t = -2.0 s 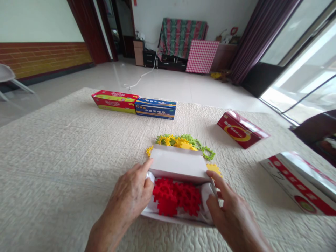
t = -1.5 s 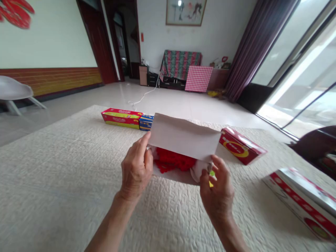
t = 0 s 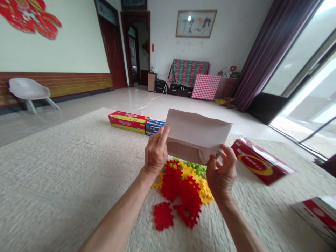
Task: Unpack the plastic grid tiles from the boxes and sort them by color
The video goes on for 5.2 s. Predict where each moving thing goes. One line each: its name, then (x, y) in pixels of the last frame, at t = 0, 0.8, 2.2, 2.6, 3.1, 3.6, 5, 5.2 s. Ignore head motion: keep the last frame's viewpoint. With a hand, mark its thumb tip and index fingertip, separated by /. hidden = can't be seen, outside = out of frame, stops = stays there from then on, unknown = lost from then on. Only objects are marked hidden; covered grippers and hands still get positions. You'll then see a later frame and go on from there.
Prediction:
dark red cardboard box with white label: (195, 140) (208, 236) (206, 218) (212, 220) (205, 213) stops
left hand: (163, 139)/(168, 127) (161, 212)/(174, 191) (172, 200)/(165, 175) (174, 195)/(167, 178) (169, 193)/(165, 180) (175, 196)/(176, 185) (188, 211)/(180, 185) (195, 224)/(181, 184)
right hand: (211, 157)/(221, 145) (258, 247)/(243, 216) (246, 223)/(246, 200) (247, 223)/(245, 201) (268, 230)/(240, 196) (241, 220)/(236, 196) (226, 237)/(228, 201) (226, 244)/(226, 201)

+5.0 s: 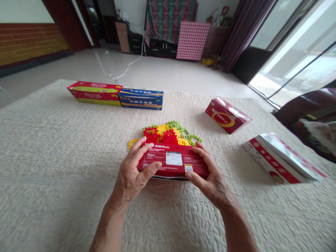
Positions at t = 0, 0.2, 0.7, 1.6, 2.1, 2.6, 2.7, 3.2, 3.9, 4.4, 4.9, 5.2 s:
left hand: (158, 162)/(153, 145) (163, 170)/(154, 145) (163, 173)/(154, 145) (165, 174)/(156, 146) (157, 161)/(156, 146) (155, 161)/(156, 146) (155, 161)/(156, 146) (163, 167)/(157, 147) (158, 159)/(158, 144) (157, 160)/(159, 149) (172, 165)/(176, 150) (159, 172)/(163, 146)
right hand: (187, 172)/(192, 149) (186, 176)/(191, 150) (187, 176)/(191, 151) (197, 178)/(193, 154) (194, 170)/(191, 153) (194, 170)/(192, 152) (194, 171)/(191, 152) (197, 167)/(193, 152) (198, 160)/(193, 151) (200, 164)/(199, 150) (199, 164)/(198, 150) (196, 166)/(194, 151)

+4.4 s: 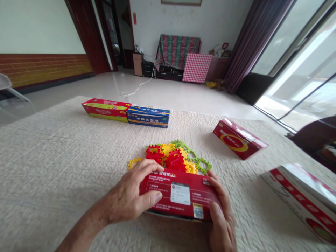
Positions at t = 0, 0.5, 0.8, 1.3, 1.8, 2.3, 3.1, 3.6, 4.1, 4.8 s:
dark red cardboard box with white label: (178, 195) (174, 196) (172, 200) (174, 203) (177, 205) (172, 202) (197, 127) (195, 125) stops
bunch of red plastic grid tiles: (167, 159) (167, 159) (167, 159) (167, 159) (167, 159) (167, 159) (167, 159) (167, 159) (167, 159) (164, 166)
left hand: (159, 191)/(163, 175) (177, 200)/(182, 177) (161, 209)/(167, 172) (151, 231)/(164, 180) (153, 236)/(168, 183) (134, 162)/(143, 156) (131, 149)/(136, 151) (134, 152)/(137, 153) (135, 153)/(138, 154) (129, 149)/(135, 148)
right hand: (212, 200)/(210, 181) (211, 200)/(208, 180) (206, 203)/(204, 182) (208, 203)/(207, 184) (209, 205)/(206, 184) (194, 222)/(191, 183) (202, 130)/(203, 121) (210, 131)/(212, 117) unknown

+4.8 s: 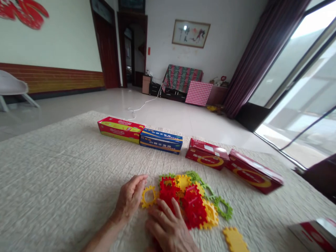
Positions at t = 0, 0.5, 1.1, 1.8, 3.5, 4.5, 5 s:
bunch of red plastic grid tiles: (181, 205) (195, 202) (196, 204) (191, 203) stops
left hand: (144, 180)/(148, 177) (147, 183)/(152, 183) stops
right hand: (146, 241)/(147, 226) (172, 207)/(164, 204) (169, 207)/(161, 203) (169, 203)/(165, 201) unknown

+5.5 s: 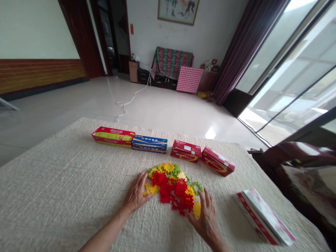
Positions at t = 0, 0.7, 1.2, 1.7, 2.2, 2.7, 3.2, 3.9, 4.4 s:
blue cardboard box: (150, 144) (150, 144) (150, 144) (150, 144) (150, 144) (150, 144) (148, 143) (154, 146) (156, 152)
bunch of red plastic grid tiles: (175, 192) (172, 191) (173, 181) (146, 161) stops
left hand: (151, 193)/(147, 174) (161, 199)/(161, 172) (160, 172)/(161, 161) (165, 168)/(167, 163) (162, 162)/(164, 160) (156, 157)/(159, 158) (147, 151)/(150, 154) (134, 149)/(138, 150) (136, 152)/(138, 156)
right hand: (191, 210)/(198, 192) (183, 202)/(185, 183) (189, 199)/(192, 185) unknown

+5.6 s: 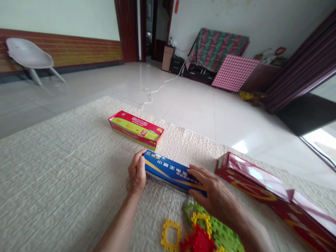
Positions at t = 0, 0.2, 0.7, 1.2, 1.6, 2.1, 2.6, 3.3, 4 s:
blue cardboard box: (173, 174) (174, 172) (178, 174) (180, 170) (182, 167) (179, 168) (181, 176) (174, 183) (173, 187)
left hand: (141, 157)/(145, 151) (141, 157)/(145, 150) (145, 160)/(148, 152) (148, 160)/(149, 150) (149, 160)/(153, 153) (154, 161)/(152, 148) (156, 173)/(152, 147) (138, 181)/(140, 163) (143, 167)/(141, 173)
right hand: (193, 188)/(186, 170) (194, 190)/(185, 168) (203, 169)/(201, 167) (210, 146)/(209, 151) (239, 154)/(223, 158) (201, 172)/(204, 166) (222, 190)/(224, 182) (211, 203)/(211, 203) (213, 206)/(210, 213)

